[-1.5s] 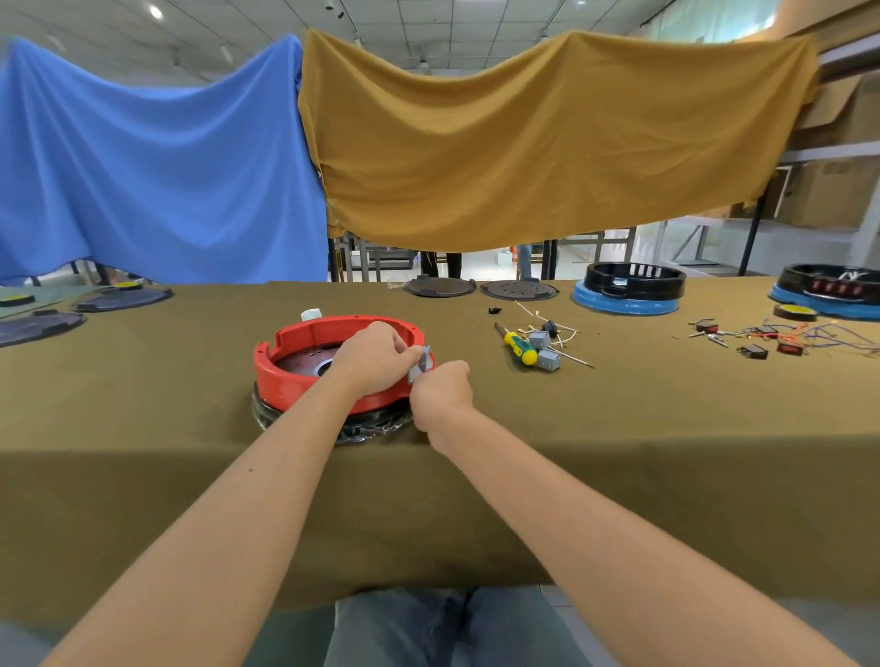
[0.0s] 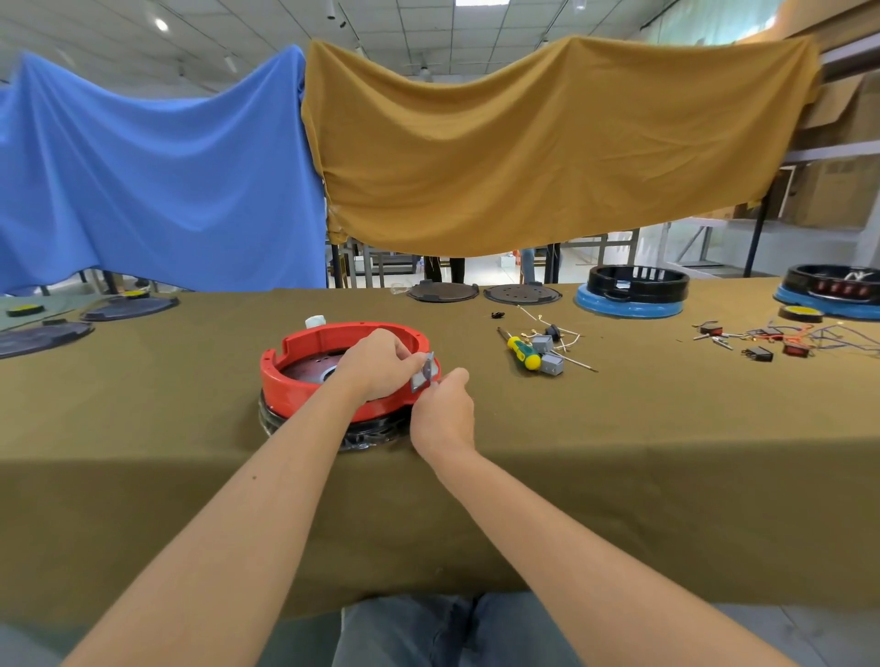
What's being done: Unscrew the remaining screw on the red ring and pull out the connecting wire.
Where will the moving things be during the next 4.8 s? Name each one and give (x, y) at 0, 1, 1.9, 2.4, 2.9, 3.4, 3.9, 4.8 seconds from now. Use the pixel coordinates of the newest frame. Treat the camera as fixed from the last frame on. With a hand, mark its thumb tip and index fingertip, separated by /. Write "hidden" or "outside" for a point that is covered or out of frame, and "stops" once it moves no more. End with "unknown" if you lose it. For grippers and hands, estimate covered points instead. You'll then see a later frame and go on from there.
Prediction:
red ring with metal base plate: (346, 382) (347, 381) (348, 380) (380, 363) (383, 363) (392, 361) stops
thin silver metal tool: hidden (459, 368) (505, 358) (621, 345) (625, 344) (545, 361) (418, 316) (414, 328)
small gray switch block: (429, 369) (427, 367) (456, 367) (573, 351) stops
left hand: (421, 351)/(407, 384) (424, 348)/(408, 376) (421, 367)/(415, 364) (406, 364)/(409, 353) (409, 379)/(391, 375) (405, 374)/(397, 359) (411, 377)/(391, 360) (403, 373)/(392, 362)
right hand: (437, 380)/(434, 384) (451, 373)/(450, 392) (462, 367)/(484, 365) (577, 352)/(599, 352) (604, 351)/(597, 350) (541, 347)/(538, 350) (402, 308)/(413, 314) (402, 310)/(414, 318)

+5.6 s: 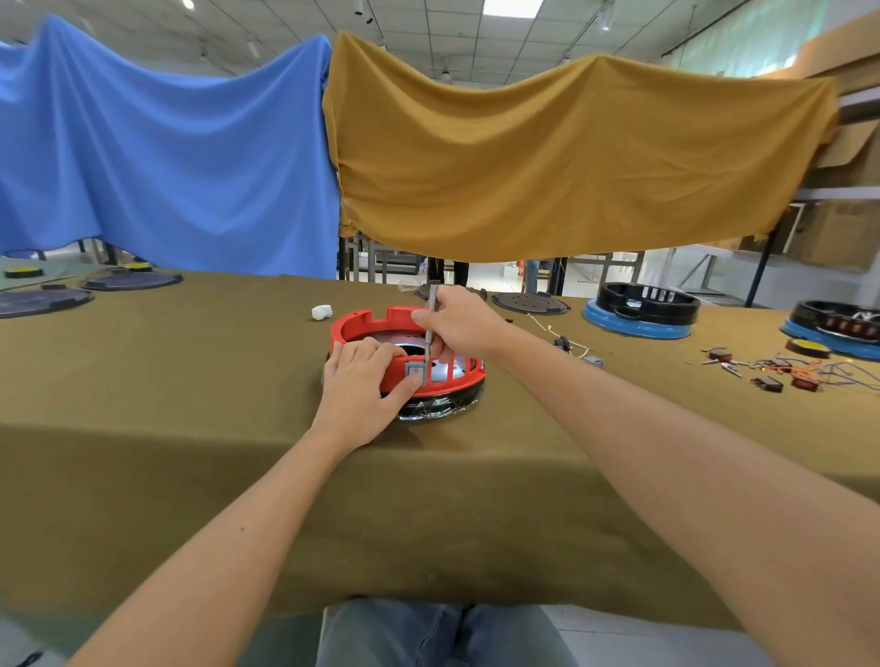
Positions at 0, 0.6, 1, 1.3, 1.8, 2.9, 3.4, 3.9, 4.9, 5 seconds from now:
thin silver metal tool: (429, 330) (432, 329) (429, 332) (431, 330) (431, 332) (413, 322) (408, 326) (404, 325) (427, 333) (425, 332)
right hand: (415, 309)/(425, 319) (417, 311)/(428, 329) (414, 309)/(426, 324) (415, 304)/(427, 325) (417, 306)/(428, 325) (399, 305)/(411, 321) (393, 309)/(407, 325) (392, 310)/(407, 333) (411, 307)/(426, 326) (410, 307)/(425, 325)

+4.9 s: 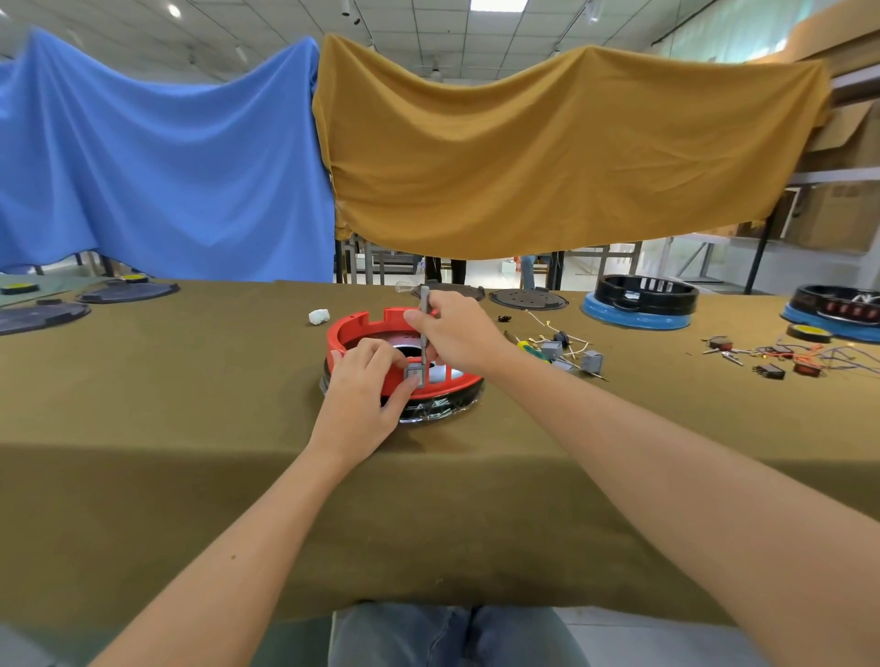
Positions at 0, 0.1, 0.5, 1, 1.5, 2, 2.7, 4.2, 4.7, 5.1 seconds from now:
red ring with metal base plate: (403, 364) (403, 365) (404, 365) (401, 366) (404, 366) (405, 366) (403, 365) (404, 362) (380, 368) (374, 371)
thin silver metal tool: (424, 334) (422, 333) (421, 331) (411, 323) (405, 328) (409, 320) (425, 334) (444, 311) (473, 371) (463, 385)
small gray switch block: (414, 373) (414, 373) (414, 373) (414, 373) (414, 373) (414, 373) (414, 373) (411, 375) (432, 372) (441, 369)
left hand: (412, 376)/(401, 372) (411, 376)/(399, 369) (409, 378)/(397, 371) (417, 375)/(395, 358) (418, 376)/(394, 368) (417, 376)/(395, 361) (408, 376)/(395, 374) (391, 370)/(398, 368) (416, 357)/(411, 371) (431, 356)/(411, 371)
right hand: (407, 309)/(423, 327) (405, 309)/(422, 326) (403, 305)/(419, 324) (396, 307)/(407, 325) (392, 312)/(406, 330) (401, 302)/(410, 326) (409, 310)/(424, 330) (429, 296)/(437, 319) (479, 377)/(475, 368) (466, 379)/(462, 382)

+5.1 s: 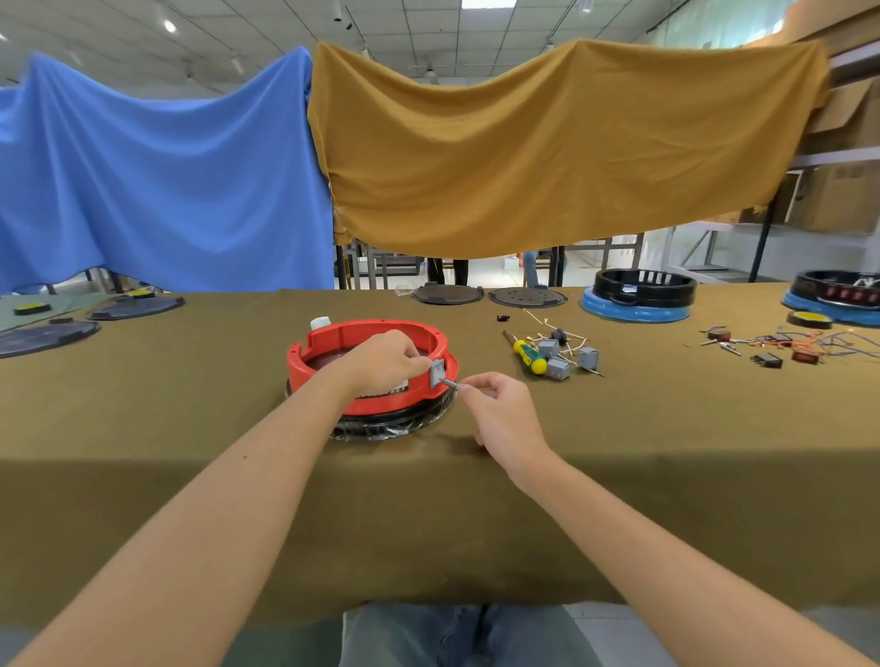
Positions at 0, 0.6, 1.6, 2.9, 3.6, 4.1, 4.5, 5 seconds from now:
thin silver metal tool: (458, 388) (444, 394) (436, 391) hidden (445, 393) stops
right hand: (461, 382)/(457, 385) (447, 390)/(442, 395) (441, 397)/(433, 406) (449, 412)/(450, 388) (445, 394)/(451, 395) (427, 395)/(429, 395) (447, 384)/(446, 388) (441, 400)/(443, 399)

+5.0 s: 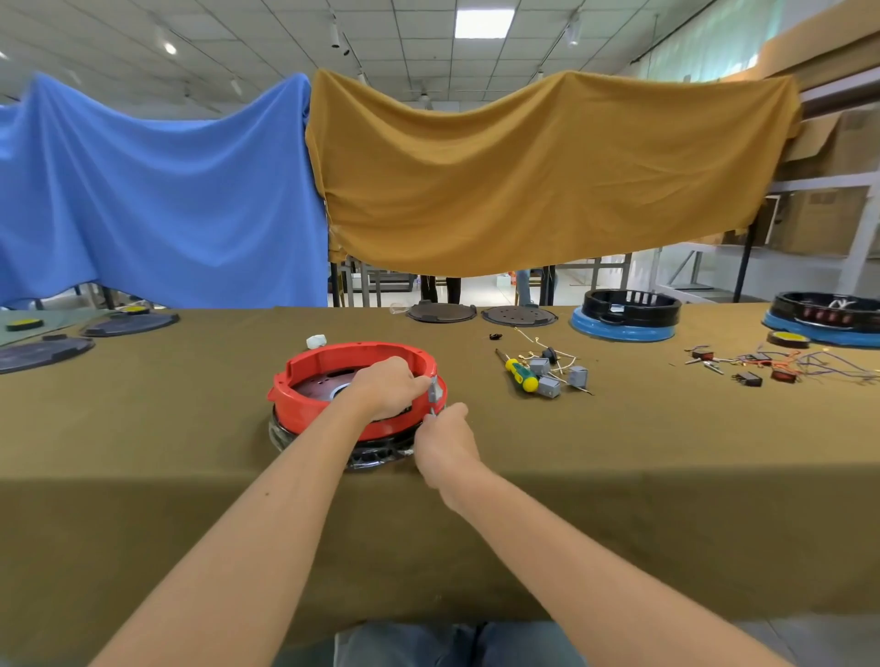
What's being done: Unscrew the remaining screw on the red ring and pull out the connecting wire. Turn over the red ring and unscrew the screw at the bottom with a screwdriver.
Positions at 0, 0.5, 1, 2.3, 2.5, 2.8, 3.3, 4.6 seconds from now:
red ring with metal base plate: (357, 403) (350, 402) (352, 402) (369, 395) (377, 392) (378, 393) (396, 342) (427, 360)
thin silver metal tool: (433, 411) (451, 397) (470, 383) (611, 348) (622, 364) (583, 379) (519, 403) (536, 417)
small gray switch block: (435, 392) (429, 390) (431, 389) (563, 363) (576, 377) hidden hidden hidden
left hand: (426, 375)/(399, 394) (423, 374)/(399, 397) (424, 372)/(398, 396) (431, 385)/(412, 393) (435, 387)/(420, 393) (415, 406)/(396, 404) (384, 317)/(373, 347) (344, 339)/(344, 328)
right hand: (436, 417)/(437, 417) (440, 410)/(441, 403) (450, 393)/(468, 408) (568, 363)/(587, 364) (593, 369)/(600, 372) (540, 371)/(536, 392) (514, 399)/(509, 390) (504, 329)/(496, 345)

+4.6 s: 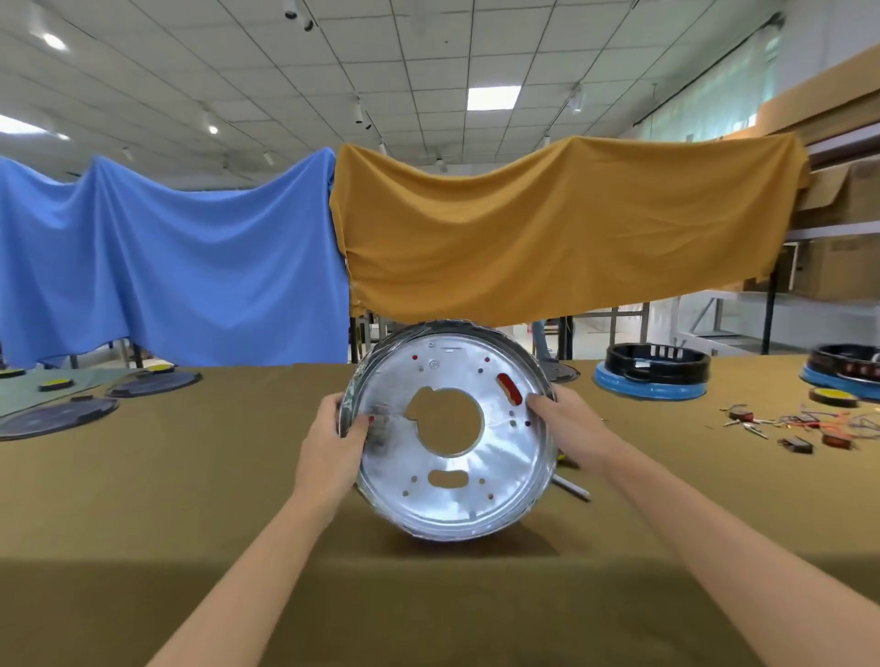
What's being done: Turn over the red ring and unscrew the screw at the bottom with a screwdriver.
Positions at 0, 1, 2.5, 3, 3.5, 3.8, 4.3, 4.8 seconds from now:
red ring with metal base plate: (448, 430) (432, 477) (441, 467) (431, 470) (440, 480) (442, 461) stops
yellow and green screwdriver: (546, 440) (546, 440) (508, 335) (484, 320) (454, 322) (457, 320) (457, 324) (457, 328)
left hand: (362, 410)/(363, 398) (377, 424)/(376, 416) (364, 443)/(381, 435) (403, 404)/(415, 403) (418, 419)/(408, 426) (419, 396)/(403, 408) (416, 411)/(414, 410) (416, 411)/(415, 409)
right hand: (527, 396)/(519, 414) (475, 408)/(487, 410) (514, 327)/(521, 325) (497, 299)/(500, 301) (446, 307)/(449, 298) (452, 304)/(456, 293) (451, 309)/(456, 299) (451, 313)/(456, 303)

